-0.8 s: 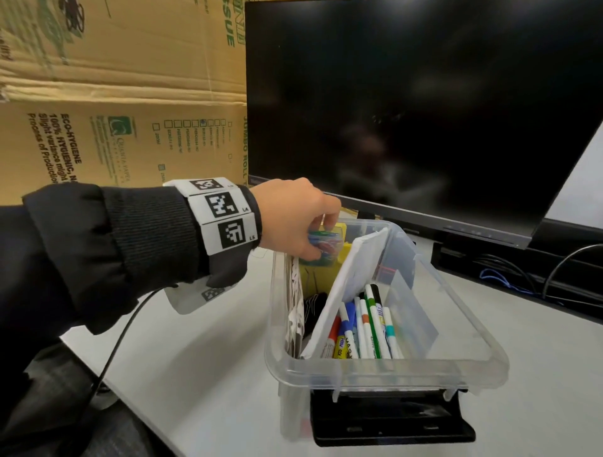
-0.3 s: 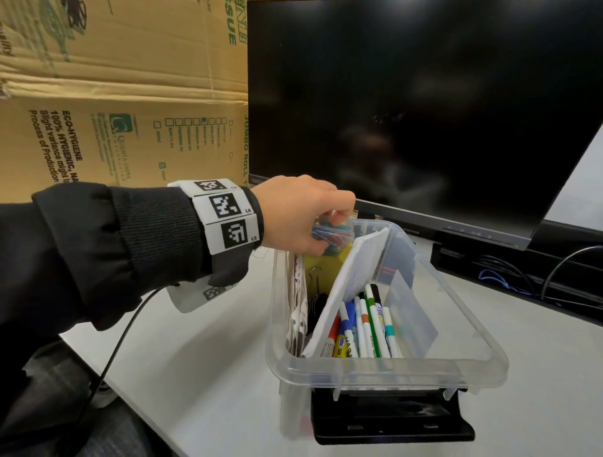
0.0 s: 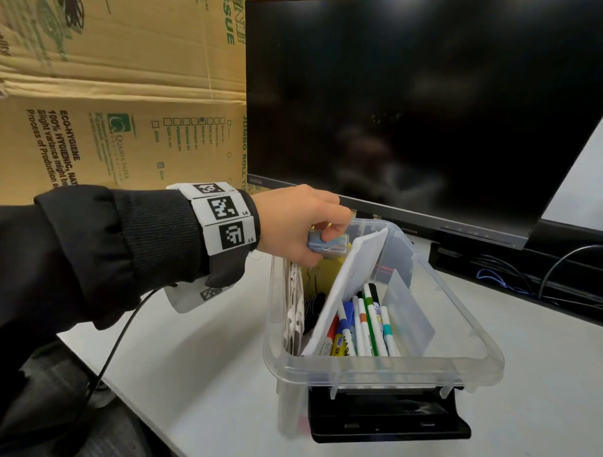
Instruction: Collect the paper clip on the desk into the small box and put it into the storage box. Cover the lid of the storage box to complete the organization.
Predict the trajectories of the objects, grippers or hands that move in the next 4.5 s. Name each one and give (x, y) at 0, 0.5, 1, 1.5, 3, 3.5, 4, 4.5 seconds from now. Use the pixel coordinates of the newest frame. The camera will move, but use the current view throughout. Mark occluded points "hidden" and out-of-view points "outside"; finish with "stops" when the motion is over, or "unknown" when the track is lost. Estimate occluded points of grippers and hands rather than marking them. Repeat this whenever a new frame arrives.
black storage box latch: (388, 416) (388, 416) (388, 416) (388, 416) (388, 416) (388, 416) (388, 416) (358, 401)

